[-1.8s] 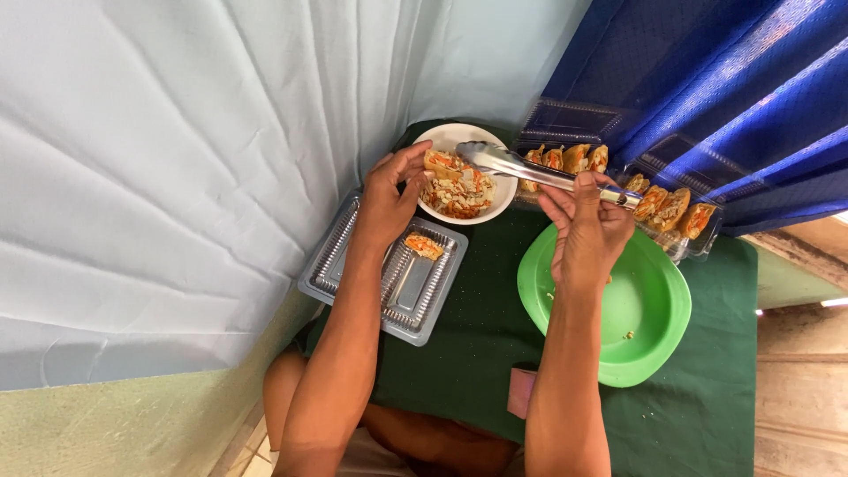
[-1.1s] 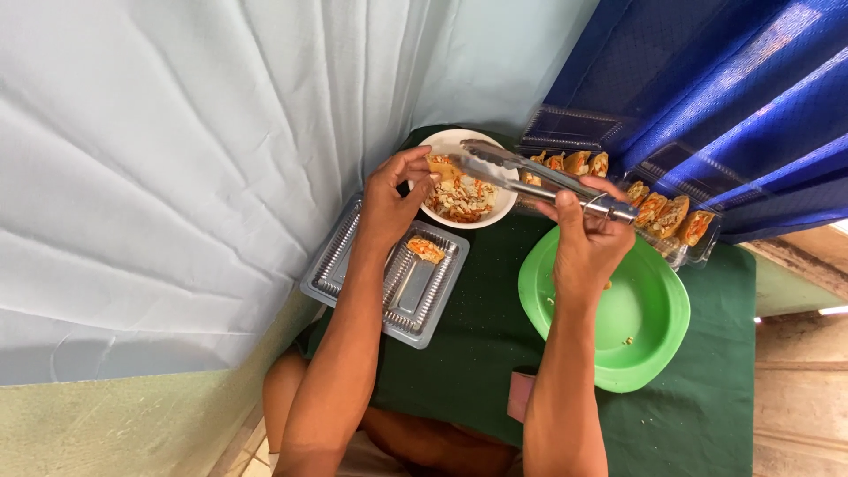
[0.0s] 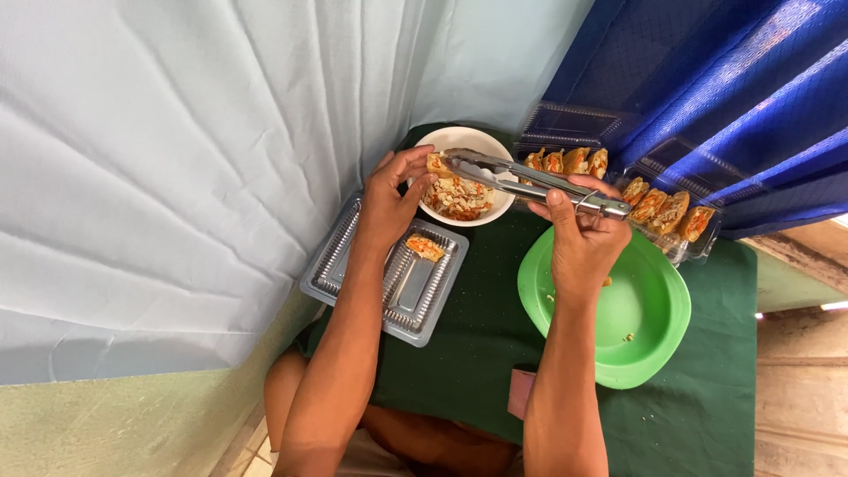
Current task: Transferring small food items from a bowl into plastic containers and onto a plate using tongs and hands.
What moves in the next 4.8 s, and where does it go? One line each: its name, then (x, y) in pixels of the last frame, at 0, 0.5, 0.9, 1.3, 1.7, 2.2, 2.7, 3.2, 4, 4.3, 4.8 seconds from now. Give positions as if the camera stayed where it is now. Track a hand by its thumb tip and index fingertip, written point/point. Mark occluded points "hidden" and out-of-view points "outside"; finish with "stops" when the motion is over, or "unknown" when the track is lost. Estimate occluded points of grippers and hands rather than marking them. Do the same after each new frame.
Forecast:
metal tongs: (537, 183) (557, 181) (537, 191) (539, 189) (548, 175) (541, 177) (531, 191) (522, 185) (536, 183) (535, 183) (502, 188)
left hand: (437, 176)/(435, 145) (428, 168)/(422, 139) (430, 168)/(423, 139) (430, 167)/(423, 138) (432, 174)/(431, 145) (426, 167)/(421, 137) (422, 166)/(417, 136) stops
right hand: (555, 190)/(572, 182) (572, 177)/(587, 174) (535, 187)/(552, 183) (549, 186)/(559, 185) (585, 174)/(587, 177) (550, 174)/(568, 172) (546, 173)/(545, 191) (530, 171)/(539, 180) (543, 171)/(555, 173) (543, 161)/(551, 179) (519, 173)/(523, 181)

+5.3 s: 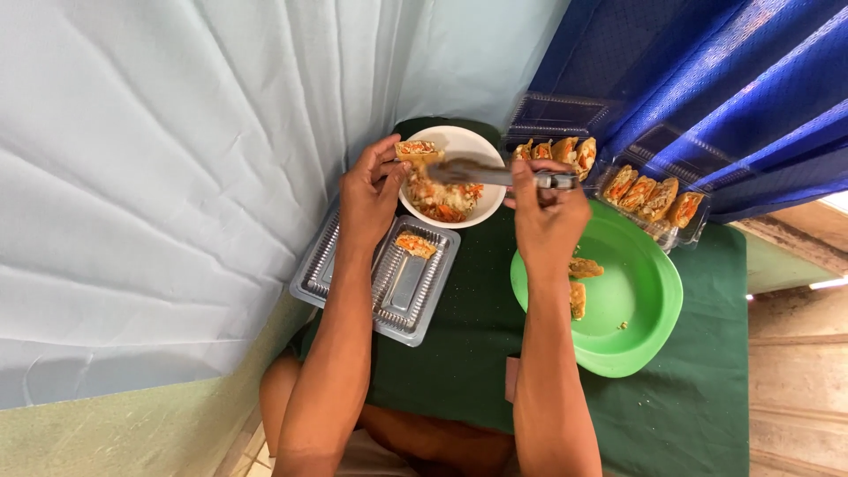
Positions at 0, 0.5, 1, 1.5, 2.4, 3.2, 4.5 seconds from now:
metal tongs: (504, 176) (531, 174) (525, 174) (509, 175) (543, 168) (518, 169) (508, 175)
stuffed fried tofu piece: (416, 151) (413, 153) (415, 151) (417, 151) (423, 160) (425, 163) (435, 177)
left hand: (405, 166)/(400, 138) (406, 164)/(398, 138) (406, 164)/(399, 138) (404, 164)/(398, 138) (408, 171)/(407, 139) (416, 174)/(416, 141) (426, 182)/(424, 156)
right hand: (519, 165)/(526, 167) (540, 166)/(551, 171) (533, 163)/(540, 168) (513, 160)/(526, 168) (573, 163)/(575, 166) (560, 167)/(560, 162) (558, 163)/(542, 184)

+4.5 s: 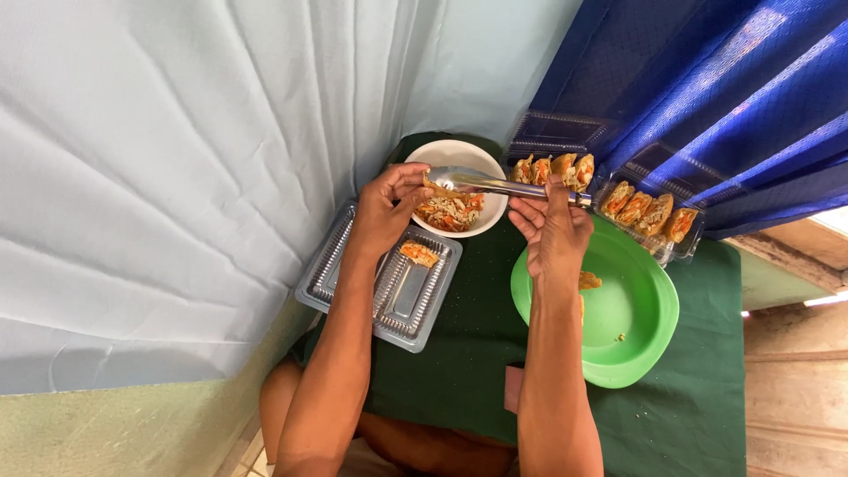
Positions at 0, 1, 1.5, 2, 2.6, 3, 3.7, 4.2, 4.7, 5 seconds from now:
metal tongs: (509, 187) (538, 187) (510, 219) (491, 261) hidden hidden hidden (506, 289) stops
stuffed fried tofu piece: (439, 187) (430, 170) (417, 202) (392, 253) (429, 312) (424, 321) (424, 315) (412, 302) (414, 282) (416, 279)
left hand: (430, 191)/(428, 166) (418, 180)/(413, 156) (408, 211)/(401, 184) (385, 263)/(377, 233) (412, 315)/(416, 293) (409, 319)/(411, 298) (408, 313)/(409, 292) (398, 304)/(403, 282) (402, 283)/(406, 263) (401, 281)/(407, 257)
right hand: (557, 175)/(541, 195) (558, 169)/(559, 176) (517, 210)/(535, 196) (548, 240)/(574, 228) (473, 318)/(472, 320) (466, 313)/(461, 315) (463, 304)/(458, 306) (474, 295)/(464, 290) (461, 288)/(469, 263) (452, 285)/(466, 259)

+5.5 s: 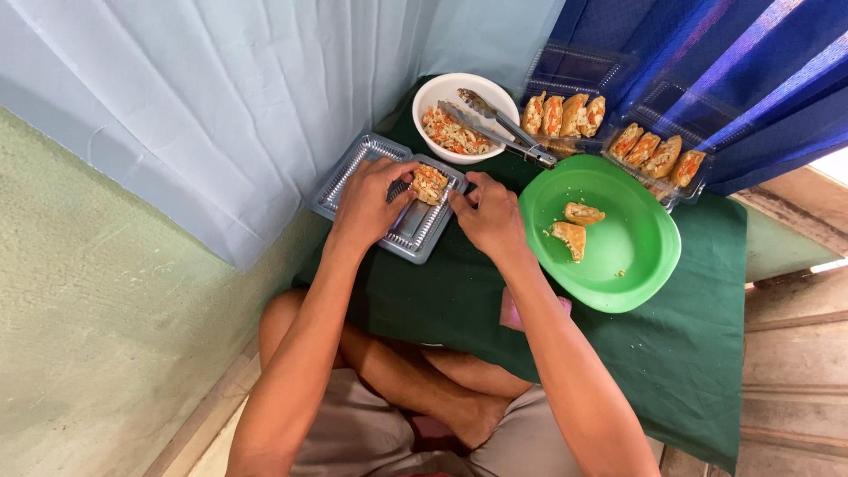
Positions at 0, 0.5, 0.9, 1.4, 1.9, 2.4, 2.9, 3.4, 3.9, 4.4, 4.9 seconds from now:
left hand: (415, 197)/(421, 168) (400, 172)/(405, 166) (392, 209)/(388, 187) (418, 189)/(419, 191) (484, 188)/(496, 194) (460, 192)/(475, 192) (450, 119)/(468, 118) (457, 163)/(479, 121) (499, 112)/(492, 79) (404, 103)/(436, 89) (398, 134)/(400, 139)
right hand: (457, 197)/(473, 178) (487, 196)/(476, 195) (457, 207)/(462, 213) (495, 190)/(492, 200) (513, 189)/(497, 182) (520, 192)/(508, 195) (492, 132)/(483, 125) (511, 101)/(496, 86) (495, 131)/(475, 120) (448, 143)/(449, 95) (475, 143)/(486, 156)

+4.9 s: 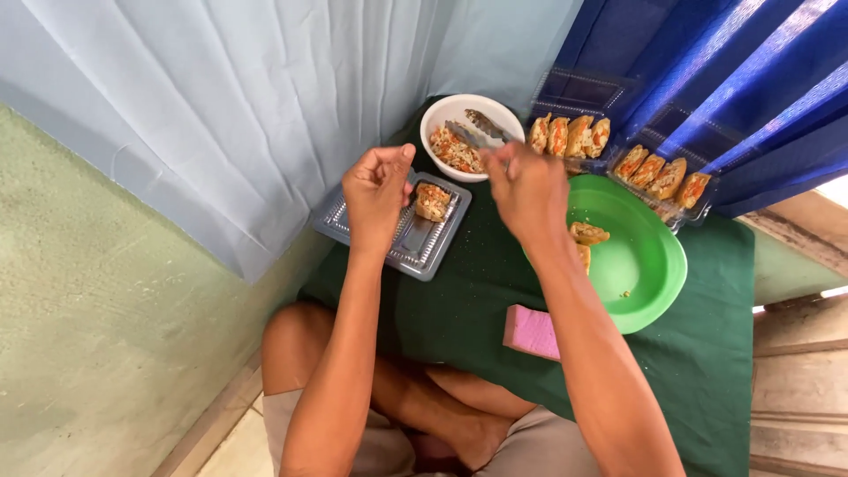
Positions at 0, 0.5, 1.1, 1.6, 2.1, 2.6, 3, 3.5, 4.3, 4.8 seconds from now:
left hand: (409, 150)/(410, 155) (408, 173)/(403, 137) (491, 235)/(504, 222) (480, 251)/(486, 243) (424, 241)/(428, 228) (425, 240)/(429, 226) (423, 242)/(428, 228) (427, 242)/(433, 228) stops
right hand: (484, 159)/(494, 172) (492, 194)/(481, 177) (501, 212)/(493, 214) (491, 248)/(478, 223) (498, 252)/(479, 258) (521, 256)/(492, 238) (470, 264)/(462, 238) (538, 246)/(539, 216) (521, 232)/(520, 212) (488, 248)/(464, 239)

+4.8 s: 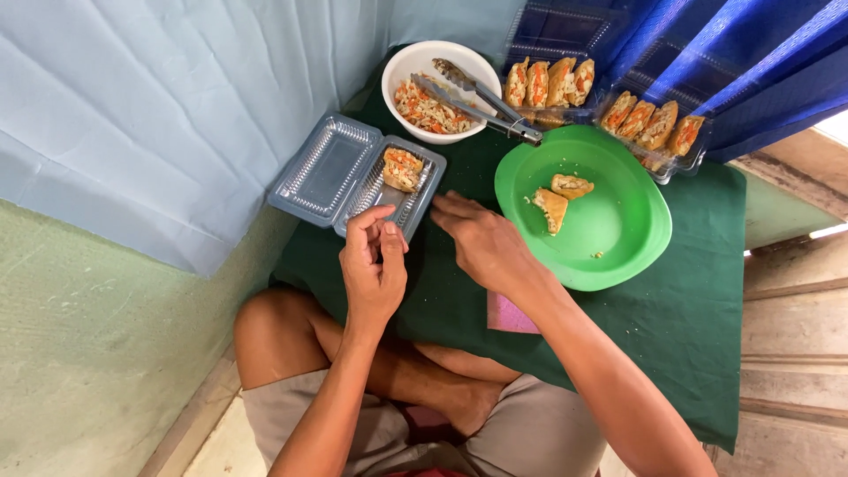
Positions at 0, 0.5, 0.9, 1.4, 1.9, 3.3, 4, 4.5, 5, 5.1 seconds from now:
left hand: (388, 225)/(394, 210) (388, 228)/(394, 213) (388, 228)/(392, 211) (386, 226)/(392, 210) (386, 227)/(391, 211) (383, 228)/(389, 211) (402, 180)/(375, 122) (455, 246)/(464, 225) (487, 248)/(479, 249) (482, 244)/(475, 250)
right hand: (458, 224)/(432, 216) (476, 209)/(456, 194) (441, 238)/(431, 230) (451, 237)/(442, 247) (456, 229)/(455, 230) (455, 230)/(458, 234) (471, 139)/(453, 127) (478, 203)/(484, 198) (489, 219)/(490, 211) (491, 220)/(492, 211)

